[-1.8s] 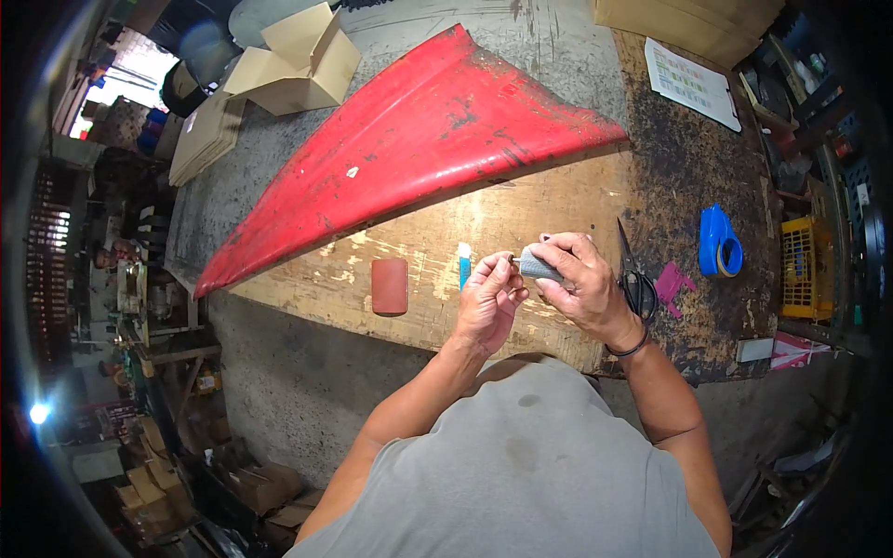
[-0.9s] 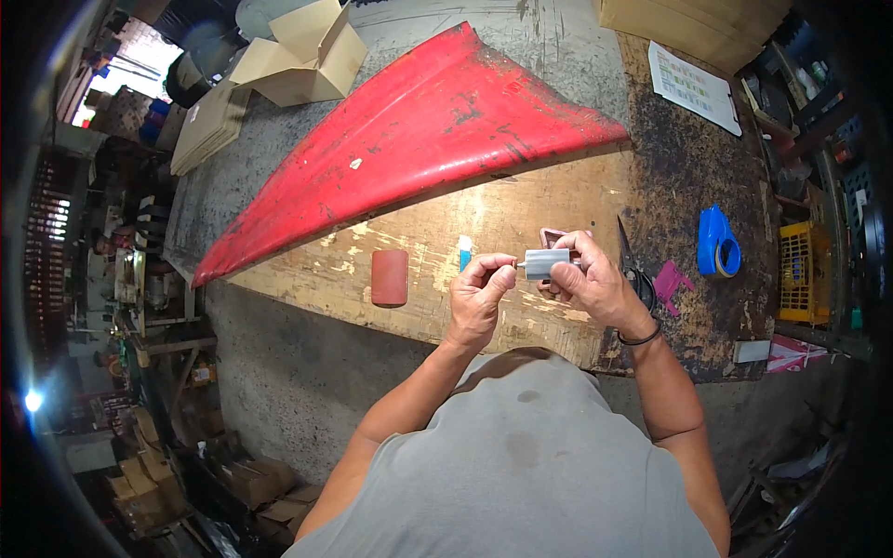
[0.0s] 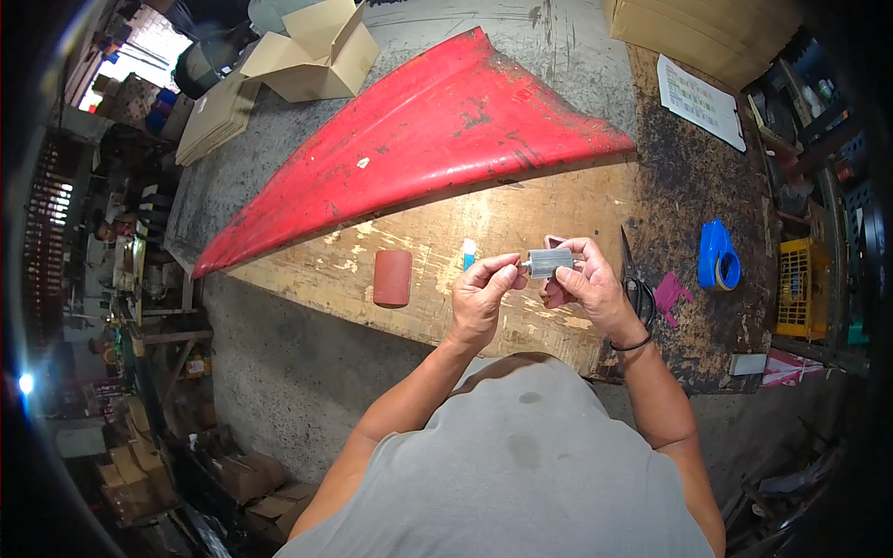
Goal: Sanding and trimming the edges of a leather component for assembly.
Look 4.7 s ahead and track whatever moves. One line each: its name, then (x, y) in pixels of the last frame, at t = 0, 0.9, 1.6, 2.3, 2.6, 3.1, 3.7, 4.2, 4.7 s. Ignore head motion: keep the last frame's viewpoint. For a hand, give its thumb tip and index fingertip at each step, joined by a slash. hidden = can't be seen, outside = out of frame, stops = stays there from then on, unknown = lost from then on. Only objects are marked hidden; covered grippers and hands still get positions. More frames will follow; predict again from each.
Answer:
gray cylindrical tool with metal tip: (550, 262) (671, 286) (692, 304) (691, 303) (689, 303) (495, 259) (311, 226) (317, 216) (330, 218)
tiny dark metal fitting: (519, 264) (515, 278) (511, 278) (508, 277) (468, 265) (396, 245) (359, 238) (364, 232) hidden
left hand: (510, 270)/(513, 255) (510, 276)/(515, 274) (530, 279)/(532, 285) (499, 271)/(499, 272) (454, 255)/(466, 251) (383, 246)/(392, 237) (346, 234)/(360, 239) (353, 225)/(367, 233) (355, 238)/(360, 230)
right hand: (560, 269)/(554, 248) (668, 297)/(674, 288) (606, 289)/(602, 285) (684, 303)/(698, 290) (680, 309)/(695, 297) (523, 280)/(535, 242) (372, 258)/(363, 222) (376, 250)/(365, 214) (378, 214)/(391, 239)

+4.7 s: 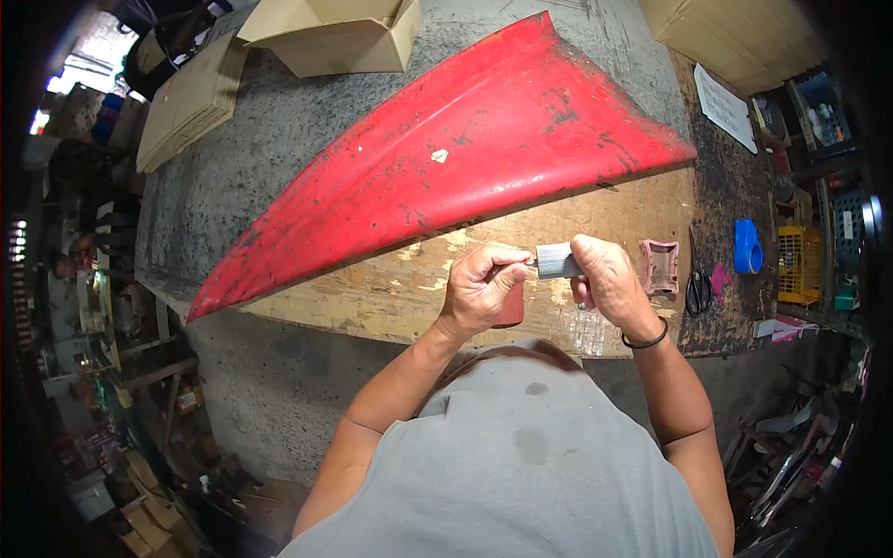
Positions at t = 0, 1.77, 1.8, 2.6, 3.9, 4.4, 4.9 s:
gray cylindrical tool with metal tip: (558, 259) (588, 266) (587, 264) (585, 254) (577, 273) (577, 270) (560, 238)
left hand: (521, 268)/(521, 256) (543, 275)/(547, 264) (543, 276)/(546, 265) (540, 270)/(541, 259) (536, 273)/(537, 258) (543, 271)/(546, 262) (546, 245)/(548, 235)
right hand: (572, 242)/(562, 265) (594, 274)/(594, 240) (592, 272)/(591, 239) (592, 247)/(594, 234) (568, 304)/(574, 256) (567, 281)/(574, 270) (560, 248)/(569, 234)

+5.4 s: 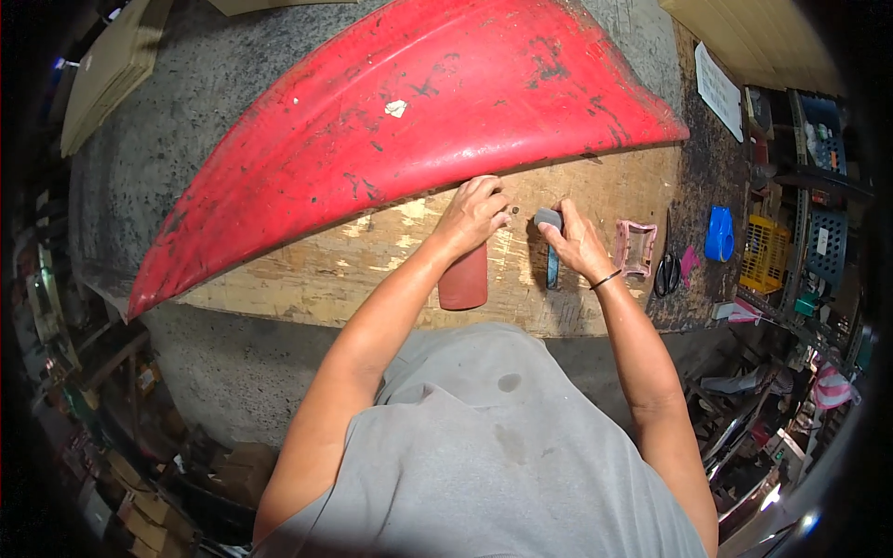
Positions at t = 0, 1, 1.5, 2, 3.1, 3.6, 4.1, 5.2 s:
left hand: (506, 218)/(505, 203) (352, 229)/(348, 226) (351, 232)/(349, 228) (359, 238)/(349, 231) (363, 245)/(350, 232) stops
right hand: (545, 225)/(557, 214) (529, 223)/(538, 211) (530, 220)/(540, 210) (533, 220)/(554, 215) (535, 231)/(545, 215) (534, 234)/(546, 217) (537, 231)/(543, 218) (529, 220)/(551, 216)

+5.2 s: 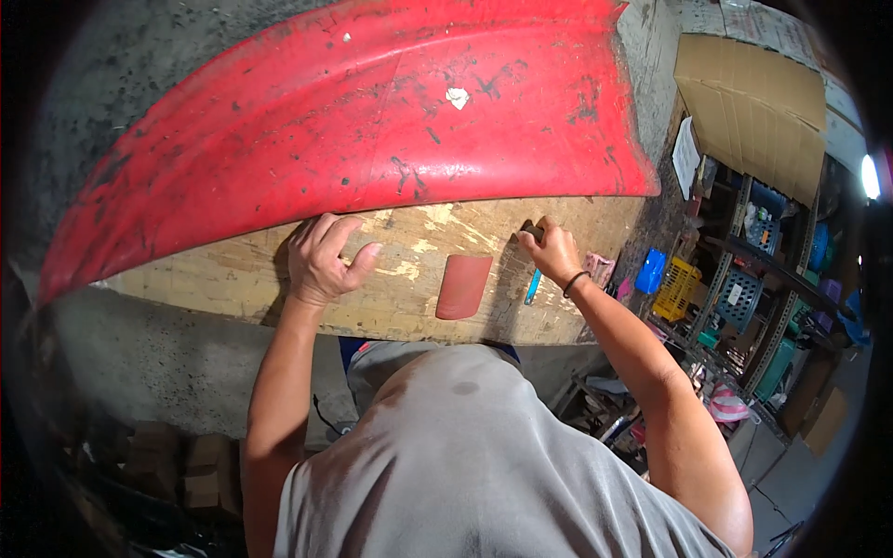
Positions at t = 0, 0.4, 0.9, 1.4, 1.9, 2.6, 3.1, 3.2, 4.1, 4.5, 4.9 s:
gray cylindrical tool with metal tip: (539, 233) (556, 245) (592, 323) (615, 325) (600, 297) (559, 265) (534, 236) (532, 235) (526, 231) (529, 230) (533, 229)
left hand: (374, 244)/(357, 225) (375, 227)/(361, 217) (508, 231)/(515, 214) (491, 216)/(484, 195) (347, 225)/(337, 213) (356, 225)/(343, 210) (360, 229)/(348, 213) (361, 229)/(347, 214) (364, 230)/(352, 215) (370, 233)/(357, 220) (373, 238)/(362, 226)
right hand: (521, 237)/(539, 237) (545, 248)/(555, 236) (583, 326)/(593, 311) (615, 327)/(615, 312) (598, 312)/(599, 283) (552, 272)/(556, 250) (530, 245)/(540, 227) (528, 243)/(538, 226) (527, 240)/(535, 226) (527, 231)/(528, 222) (525, 235)/(538, 224)

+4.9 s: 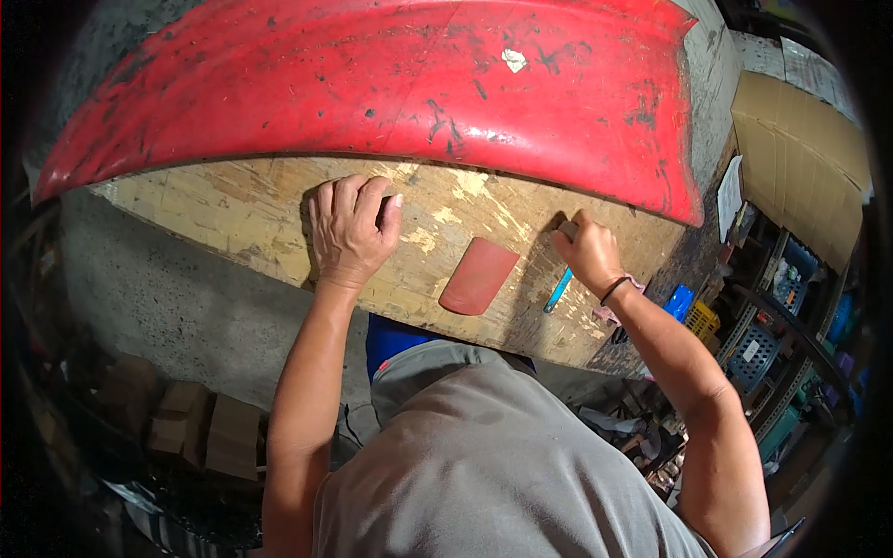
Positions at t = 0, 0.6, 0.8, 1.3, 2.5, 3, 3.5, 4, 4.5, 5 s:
gray cylindrical tool with metal tip: (568, 230) hidden hidden hidden (580, 238) (570, 227) (618, 278) (613, 315) (632, 309) (632, 309)
tiny dark metal fitting: (556, 226) (556, 226) (556, 226) (556, 226) (556, 226) (556, 226) (556, 226) (581, 278) (598, 316) (601, 329)
left hand: (392, 198)/(383, 180) (389, 204)/(386, 188) (382, 209)/(380, 192) (378, 213)/(375, 197) (383, 219)/(378, 197) (375, 200)/(376, 185) (474, 216)/(473, 208) (530, 211)/(534, 207) (586, 314)/(583, 303) (591, 324)/(588, 319)
right hand: (558, 235)/(575, 226) (561, 243)/(575, 228) (559, 249)/(568, 232) (560, 250)/(569, 234) (564, 234)/(580, 233) (560, 230)/(577, 228) (607, 285)/(611, 270) (609, 318)/(622, 310) (616, 332)/(622, 323) (593, 330)/(593, 325)

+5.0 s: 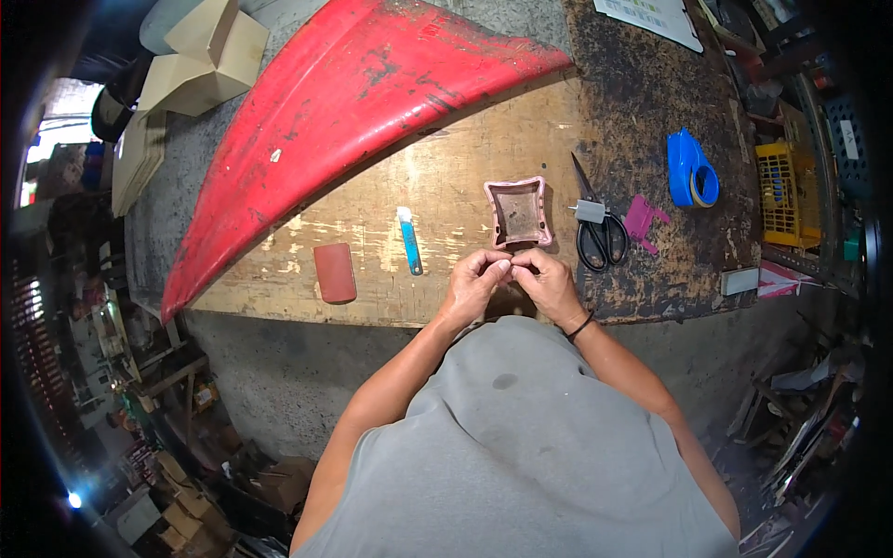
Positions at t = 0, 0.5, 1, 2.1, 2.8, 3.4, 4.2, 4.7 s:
tiny dark metal fitting: (511, 261) (516, 259) (505, 246) (500, 245) (466, 191) (410, 197) (399, 203) (424, 211)
left hand: (506, 263)/(509, 260) (512, 265)/(514, 259) (499, 251)/(494, 236) (503, 249)/(497, 237) (465, 209)/(465, 188) (404, 204)/(412, 195) (394, 206)/(406, 203) (412, 208)/(433, 213)
right hand: (516, 268)/(515, 263) (521, 271)/(521, 262) (519, 237)/(516, 229) (517, 231)/(515, 208) (478, 187)/(484, 177) (457, 194)/(451, 194) (451, 202)/(444, 198) (448, 208)/(442, 201)

